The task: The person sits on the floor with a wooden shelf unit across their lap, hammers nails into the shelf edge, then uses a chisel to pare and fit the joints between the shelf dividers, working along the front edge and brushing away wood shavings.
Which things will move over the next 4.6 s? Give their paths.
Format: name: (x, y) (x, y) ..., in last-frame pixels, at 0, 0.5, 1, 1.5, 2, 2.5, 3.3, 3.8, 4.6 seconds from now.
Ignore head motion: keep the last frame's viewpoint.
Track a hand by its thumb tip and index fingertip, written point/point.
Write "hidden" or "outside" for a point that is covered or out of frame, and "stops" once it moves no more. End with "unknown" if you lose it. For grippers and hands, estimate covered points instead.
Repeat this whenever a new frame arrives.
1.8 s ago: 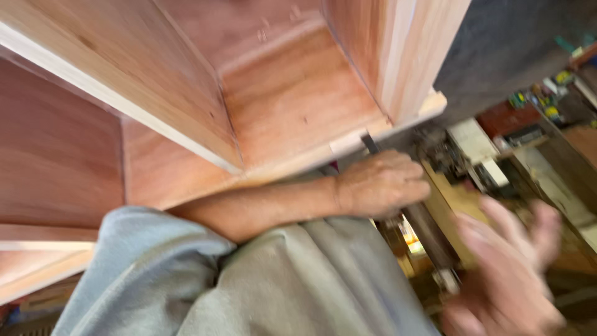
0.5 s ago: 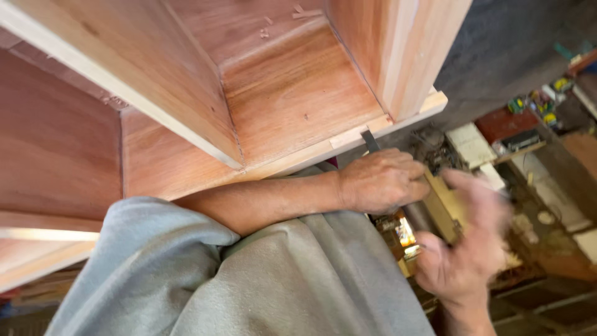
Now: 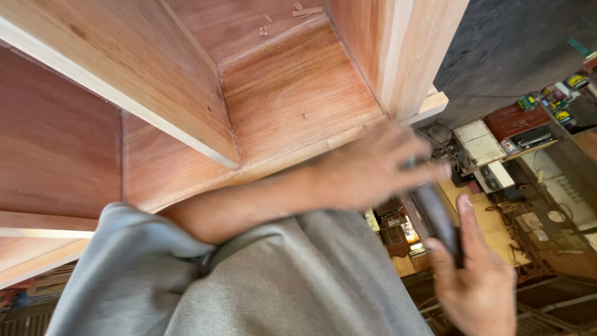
chisel with dark wooden handle: (422, 191) (428, 196) (395, 198) (400, 199) (402, 200) (397, 202) (396, 198) (405, 195) (398, 202)
left hand: (394, 175)/(432, 173) (321, 97)/(337, 89) (402, 196)/(418, 188) (400, 196)/(415, 190) (399, 188)/(410, 190) (396, 195)/(403, 196) (402, 193)/(411, 191) (397, 182)/(418, 182) (406, 203)/(415, 198)
right hand: (427, 240)/(466, 200) (434, 231)/(458, 204) (401, 228)/(416, 202) (402, 226)/(438, 190) (417, 282)/(463, 214) (393, 233)/(432, 200) (405, 220)/(410, 203) (375, 248)/(443, 177) (402, 228)/(421, 204)

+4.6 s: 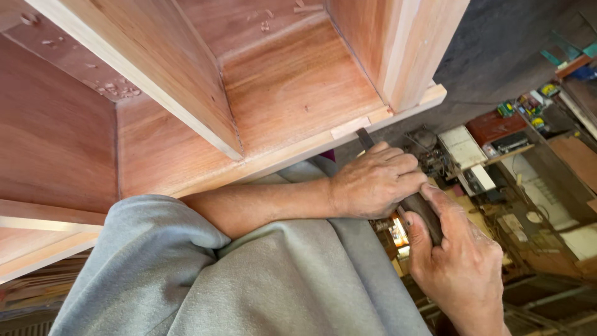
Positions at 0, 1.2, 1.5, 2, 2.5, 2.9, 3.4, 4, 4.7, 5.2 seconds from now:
chisel with dark wooden handle: (403, 190) (397, 185) (397, 183) (391, 183) (442, 176) (440, 178) (420, 178) (397, 167) (398, 166) (395, 172)
left hand: (409, 193)/(419, 187) (397, 189)/(409, 181) (392, 190)/(410, 180) (387, 186)/(410, 177) (361, 115)/(359, 115) (360, 112)/(368, 112) (344, 110)/(351, 112) (322, 100)/(323, 97) (343, 128)/(360, 88) (383, 180)/(407, 160)
right hand: (410, 214)/(429, 189) (403, 211)/(420, 172) (406, 209)/(422, 168) (398, 212)/(417, 169) (458, 214)/(485, 179) (454, 210)/(473, 178) (436, 205)/(443, 177) (410, 198)/(418, 170) (411, 199)/(418, 171) (403, 200)/(411, 171)

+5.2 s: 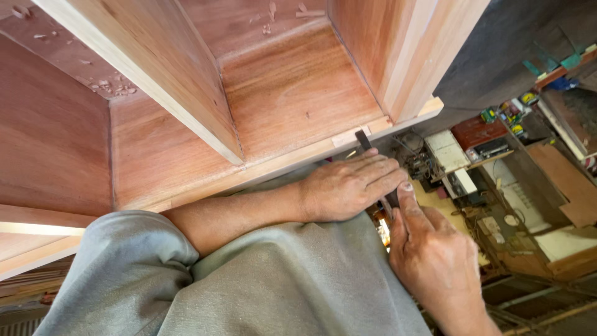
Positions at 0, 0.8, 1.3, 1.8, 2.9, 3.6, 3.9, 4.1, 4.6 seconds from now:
chisel with dark wooden handle: (390, 185) (390, 184) (389, 185) (395, 186) (386, 187) (385, 192) (377, 190) (376, 189) (380, 193)
right hand: (397, 213)/(405, 186) (400, 217)/(409, 191) (397, 214)/(406, 185) (406, 211)/(413, 186) (396, 216)/(404, 189) (395, 221)/(403, 196) (384, 218)/(394, 191) stops

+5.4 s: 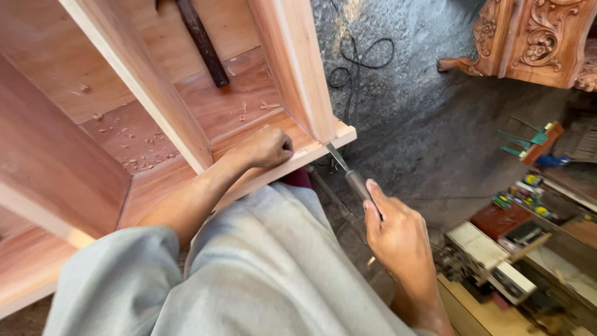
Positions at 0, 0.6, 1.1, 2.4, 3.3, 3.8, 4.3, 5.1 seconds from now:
chisel with dark wooden handle: (356, 183) (398, 158) (392, 150) (339, 91) (373, 78) (332, 64) (291, 94) (296, 97)
left hand: (286, 154)/(288, 154) (286, 134)/(282, 133) (296, 151)/(298, 147) (290, 159)/(290, 161) (306, 135)/(306, 134) (243, 176)/(225, 170) (211, 179)/(206, 178) (218, 196)/(209, 189)
right hand: (369, 205)/(371, 183) (408, 169)/(408, 153) (410, 164)/(409, 146) (363, 99)/(349, 75) (394, 99)/(396, 74) (343, 61)/(322, 41) (270, 80)/(269, 66) (283, 91)/(283, 79)

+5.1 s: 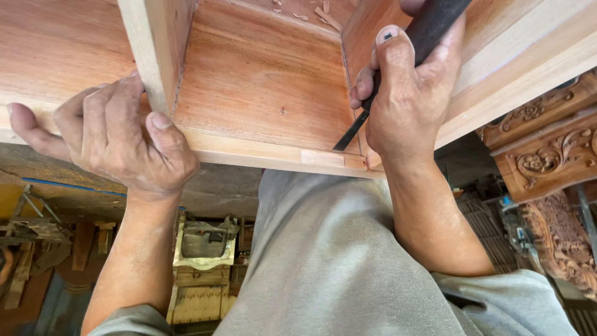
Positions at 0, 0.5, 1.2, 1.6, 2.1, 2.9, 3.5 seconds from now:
chisel with dark wooden handle: (396, 70) (399, 66) (414, 68) (407, 82) (420, 76) (393, 84) (381, 95)
left hand: (155, 119)/(144, 82) (155, 123)/(141, 83) (156, 120)/(143, 77) (153, 118)/(140, 80) (147, 113)/(141, 72) (149, 112)/(140, 78) (147, 106)/(147, 68)
right hand: (389, 40)/(408, 17) (385, 47)/(400, 11) (401, 58)/outside (396, 66)/(421, 28) (406, 49)/(460, 4) (387, 56)/(428, 14) (377, 60)/(409, 15)

